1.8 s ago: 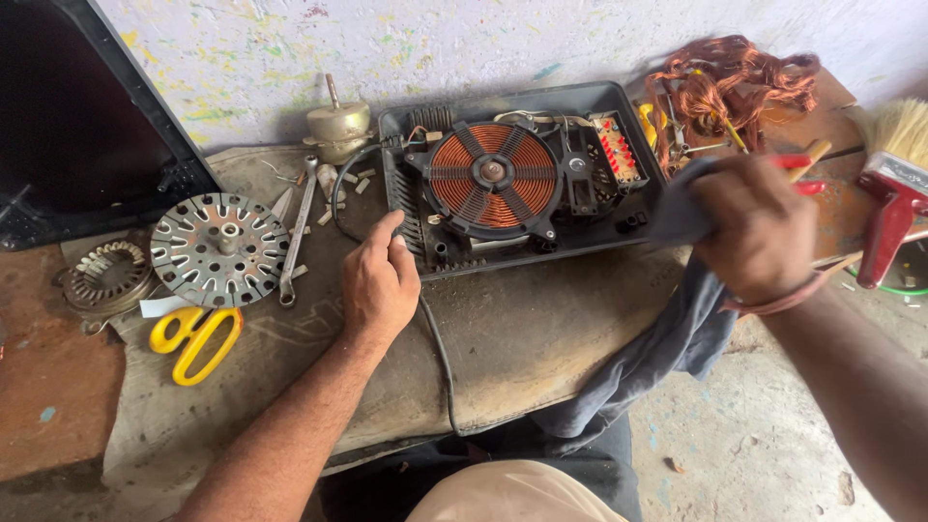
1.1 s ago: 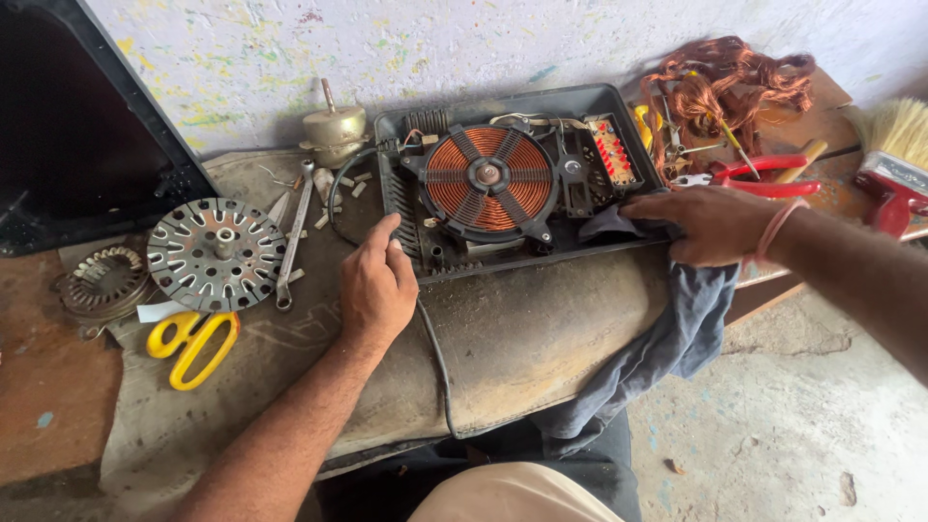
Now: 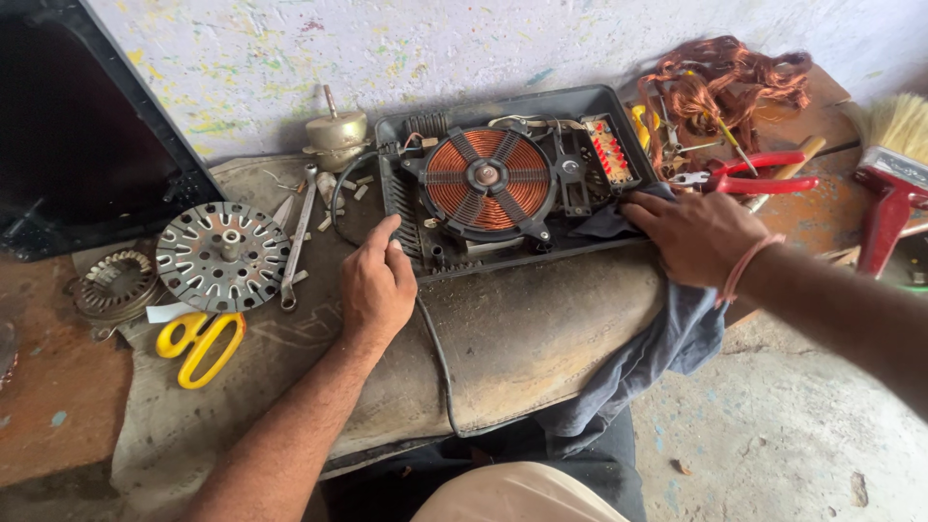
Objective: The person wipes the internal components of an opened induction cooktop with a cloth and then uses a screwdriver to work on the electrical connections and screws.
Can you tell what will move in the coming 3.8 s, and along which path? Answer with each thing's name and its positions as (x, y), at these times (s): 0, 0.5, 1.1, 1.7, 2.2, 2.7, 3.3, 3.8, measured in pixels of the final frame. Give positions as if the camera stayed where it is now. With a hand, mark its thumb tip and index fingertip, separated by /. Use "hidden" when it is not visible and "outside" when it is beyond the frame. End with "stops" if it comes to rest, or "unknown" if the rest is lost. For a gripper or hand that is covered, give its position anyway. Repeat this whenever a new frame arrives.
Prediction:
blue-grey cloth: (671, 326) (671, 321) (672, 314) (666, 331) (681, 296) (664, 332) (651, 322) (648, 334)
right hand: (663, 237)/(622, 197) (649, 246)/(607, 208) (651, 249)/(603, 209) (658, 233)/(650, 223) (762, 169)/(773, 159) (681, 244)/(636, 201) (645, 253)/(609, 231) (649, 262)/(656, 243)

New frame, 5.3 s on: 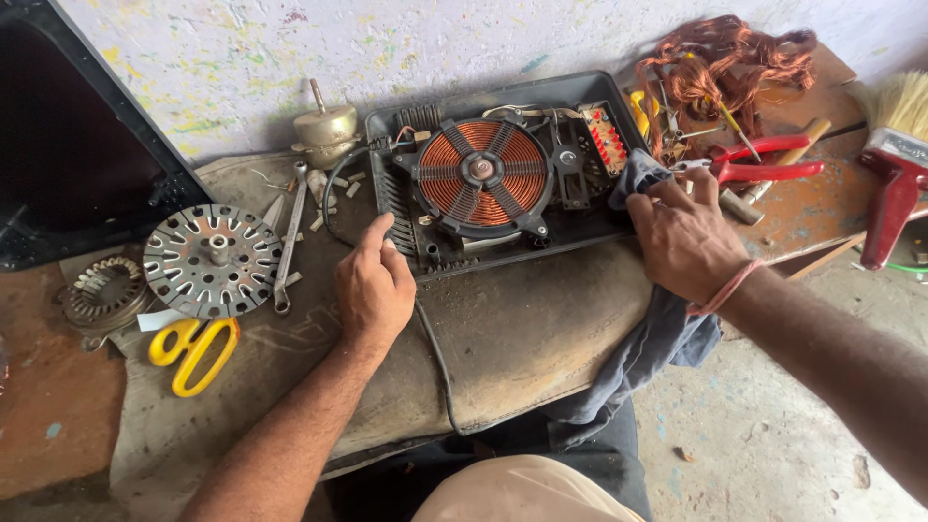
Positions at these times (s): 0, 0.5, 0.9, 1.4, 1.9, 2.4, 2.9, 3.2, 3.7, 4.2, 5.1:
blue-grey cloth: (655, 334) (662, 314) (677, 292) (672, 308) (675, 305) (673, 304) (675, 305) (671, 296) (669, 307) (673, 297) (675, 292)
right hand: (652, 229)/(637, 203) (658, 233)/(643, 204) (760, 175)/(764, 163) (668, 183)/(665, 174) (674, 189)/(663, 176) (650, 143)/(654, 135) (669, 176)/(669, 167) (634, 113)/(634, 105) (666, 176)/(660, 164) (623, 92)/(617, 81) (619, 82)/(610, 79)

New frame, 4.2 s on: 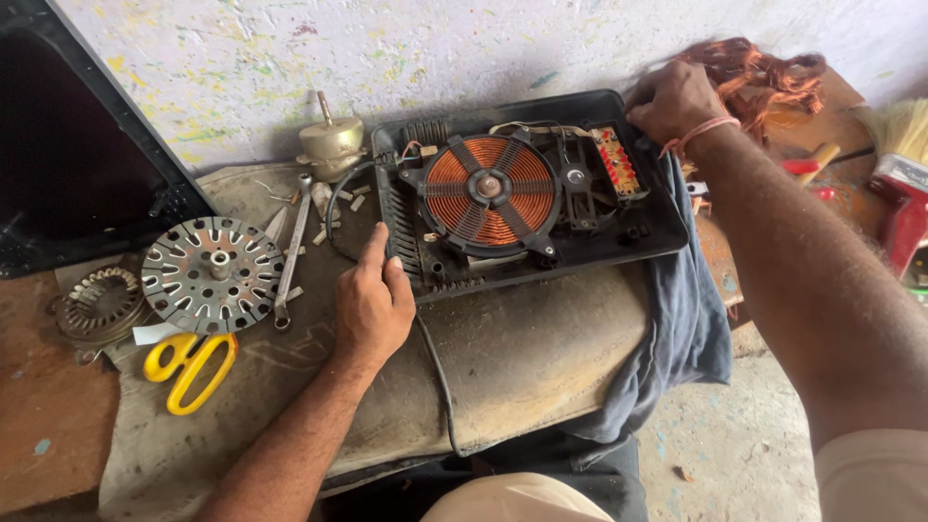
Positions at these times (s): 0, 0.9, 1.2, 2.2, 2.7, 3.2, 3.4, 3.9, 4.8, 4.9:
right hand: (632, 111)/(626, 100) (628, 101)/(619, 98) (625, 91)/(613, 92) (637, 125)/(630, 138) (656, 143)/(645, 150) (685, 198)/(672, 202) (694, 216)/(682, 216) (660, 149)/(651, 156) (621, 97)/(612, 102) (633, 113)/(623, 123)

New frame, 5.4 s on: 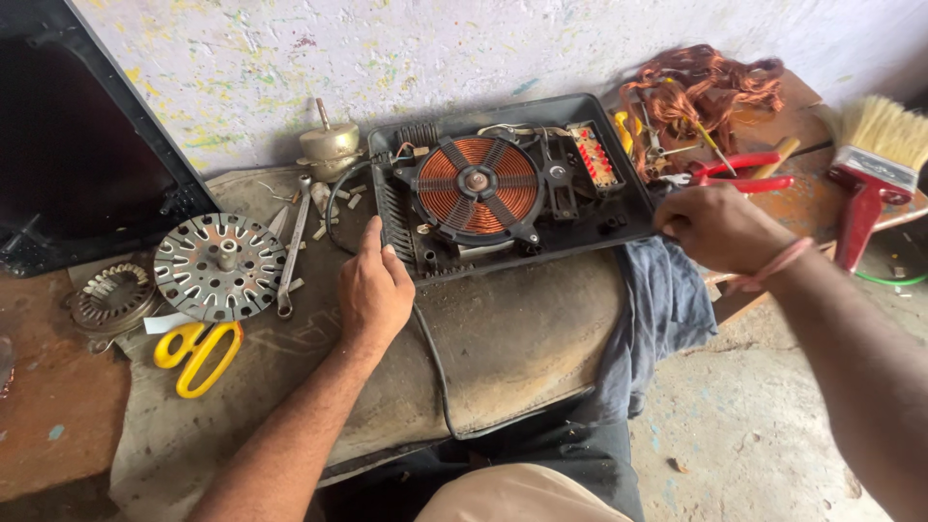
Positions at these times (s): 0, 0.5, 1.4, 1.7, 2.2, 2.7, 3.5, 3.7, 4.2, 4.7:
blue-grey cloth: (655, 307) (714, 285) (618, 389) (607, 415) (583, 379) (554, 394) (643, 338) (645, 342) (633, 325) (656, 281)
left hand: (390, 247)/(375, 214) (528, 294)/(524, 262) (636, 393)/(636, 375) (574, 400)/(599, 345) (543, 367)/(571, 358) (553, 361)/(568, 363) (452, 297)/(412, 261) (446, 289)/(414, 283) stops
right hand: (683, 223)/(665, 225) (872, 243)/(868, 234) (700, 343)/(707, 301) (684, 413)/(650, 398) (663, 349)/(663, 348) (610, 425)/(598, 424) (615, 270)/(603, 233) (600, 262)/(601, 244) (602, 267)/(597, 245) (553, 291)/(543, 226)

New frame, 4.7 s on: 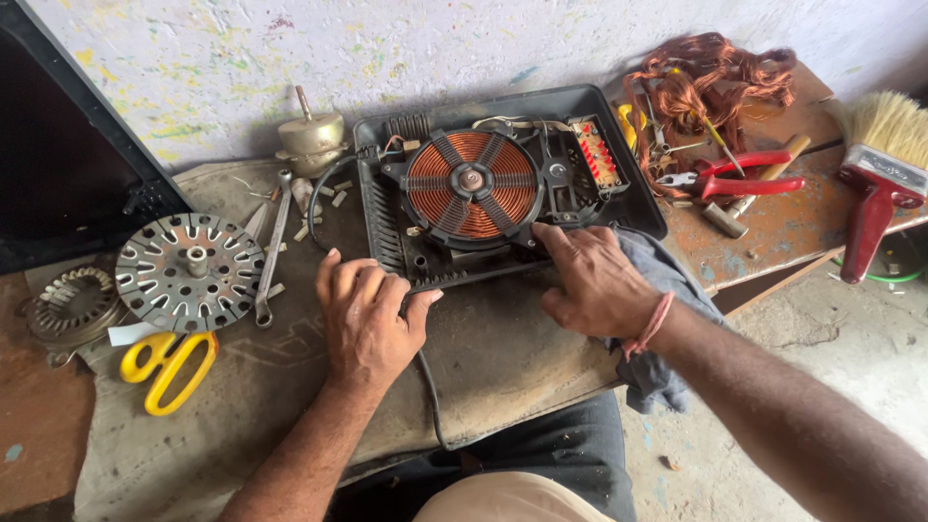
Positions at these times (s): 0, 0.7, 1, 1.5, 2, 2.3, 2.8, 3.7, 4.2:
blue-grey cloth: (664, 290) (654, 347) (651, 346) (647, 349) (644, 341) (648, 348) (646, 335) (627, 341) (657, 321)
right hand: (556, 297)/(546, 228) (578, 291)/(547, 230) (584, 290)/(556, 235) (603, 272)/(609, 247) (600, 271)/(582, 241) (584, 287)/(591, 261) (623, 267)/(598, 237) (624, 277)/(597, 238) (582, 286)/(577, 241)

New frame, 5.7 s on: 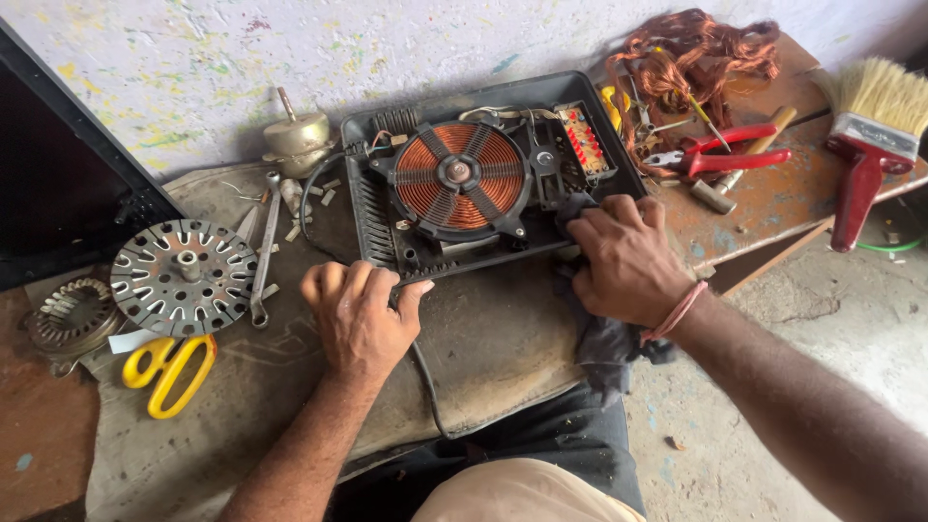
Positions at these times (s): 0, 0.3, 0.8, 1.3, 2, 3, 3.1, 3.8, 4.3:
blue-grey cloth: (609, 336) (606, 331) (616, 330) (616, 330) (614, 328) (618, 310) (619, 301) (623, 321) (617, 291)
right hand: (584, 272)/(574, 223) (577, 275)/(592, 238) (574, 265)/(540, 235) (560, 278)/(533, 223) (597, 273)/(587, 247) (609, 254)/(578, 226) (626, 243)/(598, 217) (601, 247)/(568, 234) (633, 202)/(619, 194)

